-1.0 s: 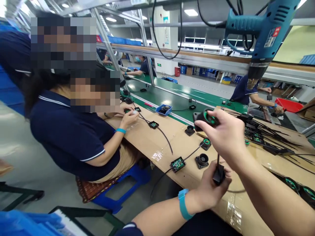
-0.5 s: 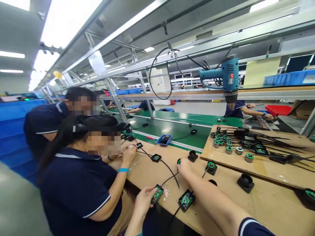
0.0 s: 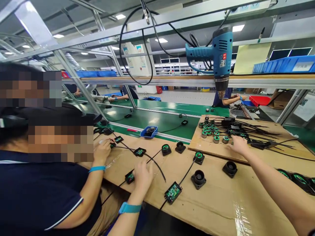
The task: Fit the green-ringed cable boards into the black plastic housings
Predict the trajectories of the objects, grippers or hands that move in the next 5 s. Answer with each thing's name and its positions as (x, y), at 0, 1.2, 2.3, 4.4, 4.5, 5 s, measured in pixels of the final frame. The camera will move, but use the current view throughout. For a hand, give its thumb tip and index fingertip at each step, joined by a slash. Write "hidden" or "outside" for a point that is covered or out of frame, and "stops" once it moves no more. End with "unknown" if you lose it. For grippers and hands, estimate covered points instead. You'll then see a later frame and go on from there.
green-ringed cable board in black housing: (199, 157) (176, 156) (171, 150) stops
black plastic housing: (180, 147) (180, 147) (223, 181) (232, 191) (233, 193) (228, 190)
green-ringed cable board: hidden (248, 163) (243, 184) (233, 189) (236, 189) (230, 187)
left hand: (152, 162)/(150, 159) (179, 159)/(175, 155) (222, 184)/(222, 172) unknown
right hand: (226, 142)/(229, 142) (241, 167)/(241, 160) (240, 188)/(239, 179) (234, 203)/(232, 188) (254, 204)/(245, 188) (265, 191)/(260, 186)

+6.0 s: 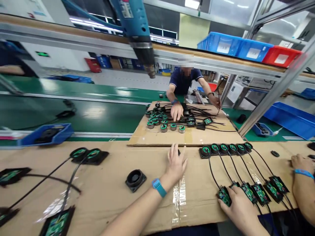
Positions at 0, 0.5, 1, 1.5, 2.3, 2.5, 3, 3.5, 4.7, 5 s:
black plastic housing: (178, 153) (169, 168) (168, 165) (165, 165) (165, 167) (164, 167) (161, 168) (165, 163) (114, 160) (112, 155)
green-ringed cable board: (182, 128) (181, 129) (176, 141) (176, 154) (167, 165) (165, 165) (162, 166) (167, 160) (117, 157) (112, 153)
left hand: (185, 160)/(187, 151) (173, 172)/(168, 159) (172, 169)/(167, 160) (171, 170)/(160, 153) (165, 166)/(164, 161) (165, 166)/(164, 162) (169, 185)/(162, 161) (154, 184)/(151, 159) (120, 158)/(128, 153) (110, 156)/(122, 151)
right hand: (222, 199)/(226, 193) (187, 134)/(185, 125) (174, 143)/(177, 136) (174, 157)/(180, 147) (163, 168)/(169, 161) (163, 170)/(167, 162) (165, 170)/(164, 162) (164, 166)/(166, 158) (142, 193)/(137, 180) outside

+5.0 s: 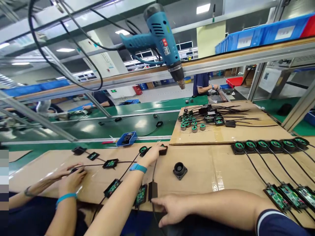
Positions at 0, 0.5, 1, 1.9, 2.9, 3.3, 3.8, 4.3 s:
black plastic housing: (180, 170) (180, 170) (180, 170) (180, 170) (180, 170) (180, 170) (190, 157) (195, 165)
green-ringed cable board: hidden (195, 128) (195, 127) (199, 171) (198, 170) (198, 168) (203, 151) (194, 162)
left hand: (161, 151)/(167, 147) (164, 172)/(161, 159) (147, 187)/(152, 170) (174, 174)/(170, 155) (202, 174)/(200, 165) (201, 177)/(193, 161) (195, 162)/(190, 152) (196, 167)/(193, 156)
right hand: (156, 232)/(151, 200) (198, 130)/(196, 123) (196, 129)/(194, 127) (202, 173)/(194, 168) (202, 170)/(201, 174) (198, 172)/(198, 166) (200, 156)/(202, 148) (195, 166)/(193, 156)

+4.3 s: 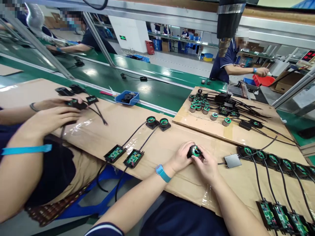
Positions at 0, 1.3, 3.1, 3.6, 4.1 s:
black plastic housing: (193, 153) (198, 146) (174, 130) (175, 129) (170, 125)
green-ringed cable board: (196, 151) (201, 145) (175, 129) (178, 127) (173, 123)
left hand: (194, 155)/(195, 144) (185, 154)/(184, 136) (174, 132)/(177, 125) unknown
right hand: (195, 155)/(196, 145) (196, 152)/(198, 144) (204, 165)/(207, 157) (180, 166)/(181, 161) (154, 187)/(155, 184)

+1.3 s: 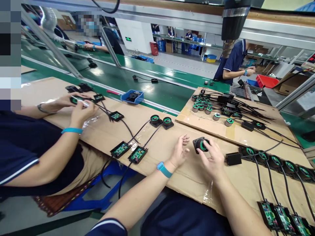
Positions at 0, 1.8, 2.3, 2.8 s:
black plastic housing: (200, 146) (178, 131) (181, 130) (174, 125)
green-ringed cable board: (203, 145) (178, 128) (179, 127) (175, 123)
left hand: (188, 153)/(187, 136) (176, 132)/(179, 125) unknown
right hand: (198, 151)/(200, 143) (206, 165)/(208, 157) (182, 165)/(183, 160) (157, 184)/(158, 181)

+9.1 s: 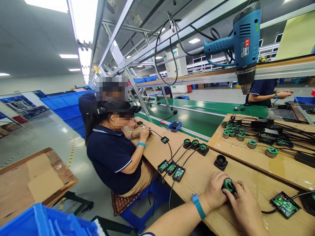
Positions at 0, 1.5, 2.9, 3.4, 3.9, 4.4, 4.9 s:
green-ringed cable board: (229, 185) (232, 184) outside outside stops
black plastic housing: (228, 187) (231, 187) outside outside stops
black plastic housing: (220, 162) (220, 162) (220, 162) (220, 162) (220, 162) (221, 161) (224, 169)
green-ringed cable board: hidden (266, 151) (266, 151) (266, 151) (270, 151) (255, 158) (252, 153)
left hand: (228, 191)/(230, 178) (238, 202)/(232, 178) outside unknown
right hand: (226, 189)/(230, 182) (292, 218)/(275, 194) unknown

